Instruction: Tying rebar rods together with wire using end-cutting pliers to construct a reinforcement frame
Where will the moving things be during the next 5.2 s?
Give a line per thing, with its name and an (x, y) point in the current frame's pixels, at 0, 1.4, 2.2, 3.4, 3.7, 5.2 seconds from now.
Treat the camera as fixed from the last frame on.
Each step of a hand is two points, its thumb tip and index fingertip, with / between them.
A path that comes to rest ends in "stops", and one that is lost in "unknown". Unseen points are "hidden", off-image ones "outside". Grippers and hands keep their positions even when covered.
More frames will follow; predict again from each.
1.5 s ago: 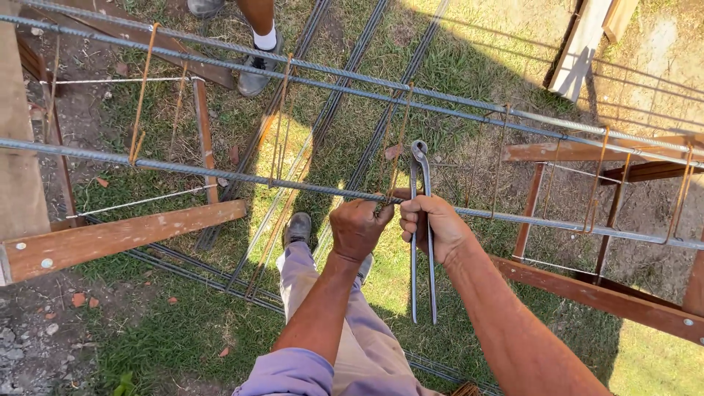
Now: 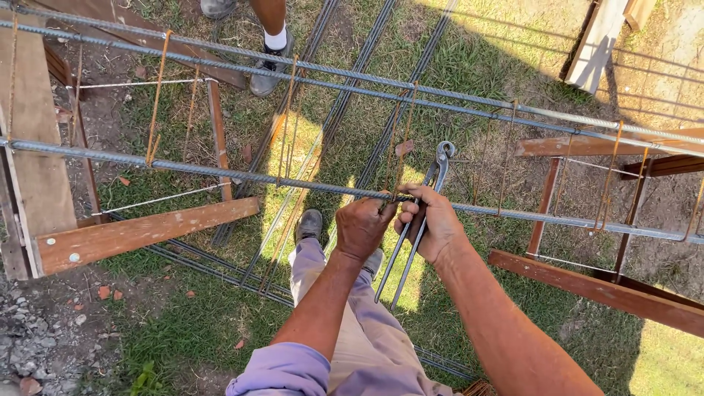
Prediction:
steel end-cutting pliers: (419, 216) (401, 212) (411, 217) (389, 286) (383, 289) (375, 276)
bundle of thin tie wire: hidden hidden (352, 300) (333, 287) (350, 271) (371, 293)
left hand: (391, 199)/(383, 211) (386, 216)/(388, 232) (382, 222)/(397, 212) (385, 224)/(388, 224) (386, 227)/(390, 226) (415, 240)/(400, 255)
right hand: (410, 187)/(403, 188) (374, 198)/(382, 194) (387, 200)/(391, 196) (389, 308)/(378, 280) (370, 298)/(362, 310) (334, 321)/(352, 324)

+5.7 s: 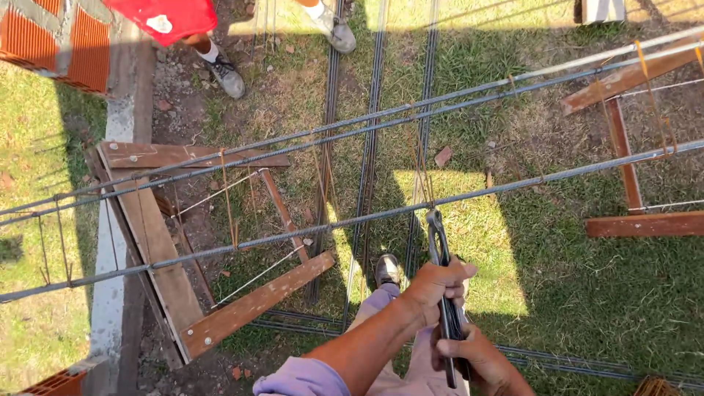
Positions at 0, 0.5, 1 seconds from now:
left hand: (476, 270)/(449, 272) (474, 278)/(446, 279) (453, 287)/(439, 290)
right hand: (439, 346)/(438, 345) (432, 347)/(443, 343) (431, 349)/(430, 361)

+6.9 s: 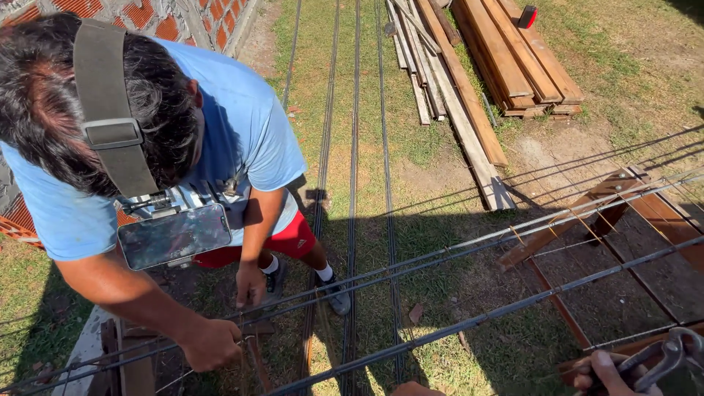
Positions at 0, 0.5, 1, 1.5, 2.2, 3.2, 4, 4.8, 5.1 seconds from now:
steel end-cutting pliers: (644, 369) (537, 392) (502, 365) (499, 321) (571, 280) (514, 329) (517, 326) (509, 308) (516, 315)
left hand: (434, 361)/(416, 377) (439, 391)/outside (378, 370)/(388, 378) (409, 373)/(418, 380) outside (477, 344)/(473, 336) (491, 330)/(491, 338) stops
right hand: (584, 368)/(580, 361) (523, 362)/(514, 375) (486, 362)/(483, 363) (487, 318)/(486, 322) (550, 279)/(555, 286) (492, 322)/(491, 320) (492, 321)/(492, 318) (491, 299)/(483, 297) (496, 311)/(494, 309)

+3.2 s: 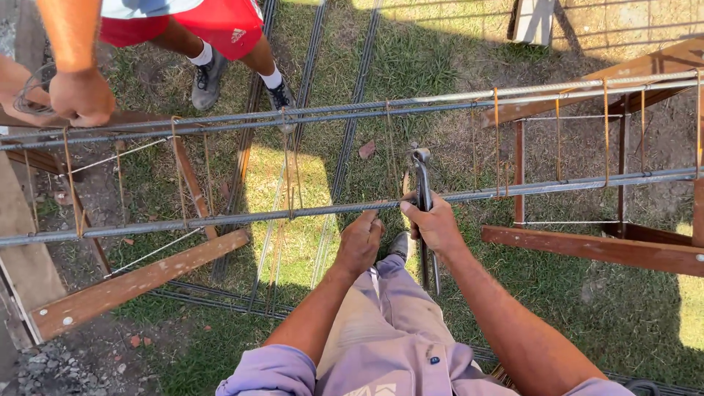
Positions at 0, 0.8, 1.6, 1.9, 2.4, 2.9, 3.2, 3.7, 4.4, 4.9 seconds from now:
steel end-cutting pliers: (425, 218) (428, 218) (423, 201) (427, 212) (422, 214) (410, 215) (416, 210) (434, 213) (425, 214) (417, 194)
left hand: (377, 221)/(381, 209) (397, 213)/(397, 218) (398, 210)/(394, 222) (399, 211)/(395, 218) (399, 208)/(399, 212) (400, 214)/(391, 219) (406, 212)/(392, 215) (406, 204)/(391, 227) (397, 206)/(389, 229) (405, 222)/(395, 221)
right hand: (403, 205)/(406, 201) (402, 205)/(406, 200) (407, 185)/(400, 178) (404, 202)/(404, 198) (400, 208)/(400, 201) (403, 220)/(415, 218) (417, 214)/(425, 213) (413, 209)/(410, 203) (407, 190)/(404, 194) (404, 205)/(405, 196)

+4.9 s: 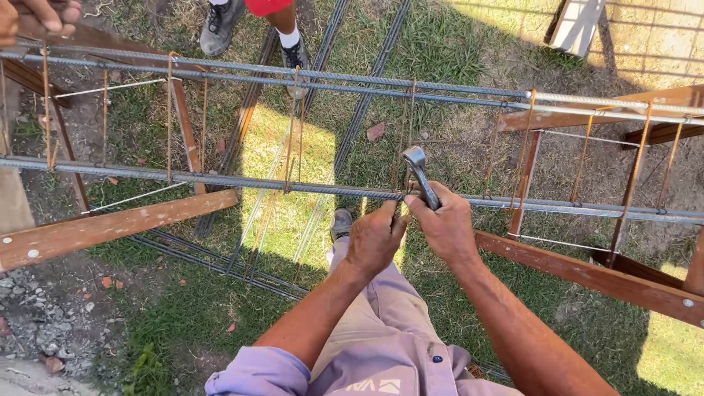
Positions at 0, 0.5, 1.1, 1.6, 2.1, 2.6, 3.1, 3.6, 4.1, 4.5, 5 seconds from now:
steel end-cutting pliers: (426, 189) (420, 203) (444, 229) (466, 193) (433, 199) (437, 199) (436, 196) (431, 195) (496, 197) (521, 219) (500, 192)
bundle of thin tie wire: hidden (336, 167) (525, 157) (524, 136) (515, 188) (520, 193) (494, 239) (467, 286) (472, 283) (474, 282) (477, 278)
left hand: (407, 217)/(396, 214) (358, 141)/(397, 199) (520, 204)/(466, 198) (550, 188)/(487, 177) (316, 183)/(335, 190) (430, 232)/(431, 227) (446, 218)/(448, 217) (435, 225)/(436, 237) stops
right hand: (410, 199)/(413, 189) (413, 213)/(411, 197) (409, 230)/(402, 198) (413, 194)/(410, 195) (408, 196)/(411, 199) (407, 199)/(410, 196) (401, 202)/(408, 195) (402, 202)/(412, 190) (483, 201)/(507, 215) (504, 231)/(512, 236) (494, 205)/(499, 193)

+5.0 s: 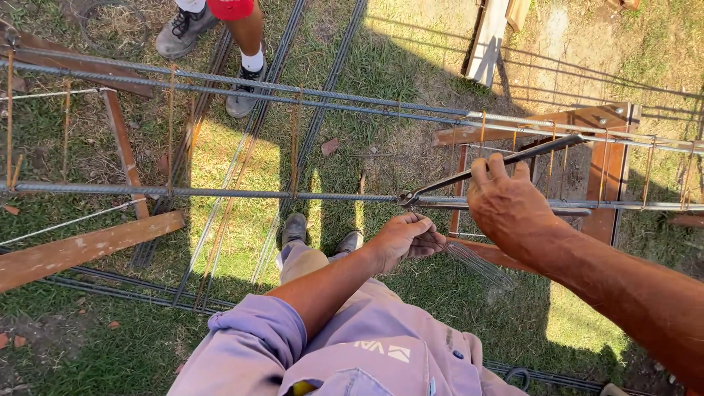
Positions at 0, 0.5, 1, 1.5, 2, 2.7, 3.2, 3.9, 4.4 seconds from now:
steel end-cutting pliers: (493, 186) (483, 184) (479, 192) (481, 230) (481, 239) (484, 224) (486, 220) (482, 230) (509, 219)
bundle of thin tie wire: (471, 260) (476, 260) (477, 256) (459, 248) hidden hidden hidden hidden hidden
left hand: (431, 220)/(435, 228) (432, 219)/(435, 227) (432, 222)/(436, 228) (430, 214)/(440, 235) (477, 270)/(494, 213) (512, 225)/(500, 228) (492, 237)/(498, 239) (489, 231)/(496, 227) (520, 239)/(524, 237)
right hand: (491, 195)/(490, 187) (472, 191)/(471, 178) (499, 174)/(500, 179) (473, 248)/(511, 265) (497, 274)/(509, 274) (527, 273)/(526, 261) (540, 239)/(539, 236) (510, 281)/(533, 275) (511, 239)/(532, 227)

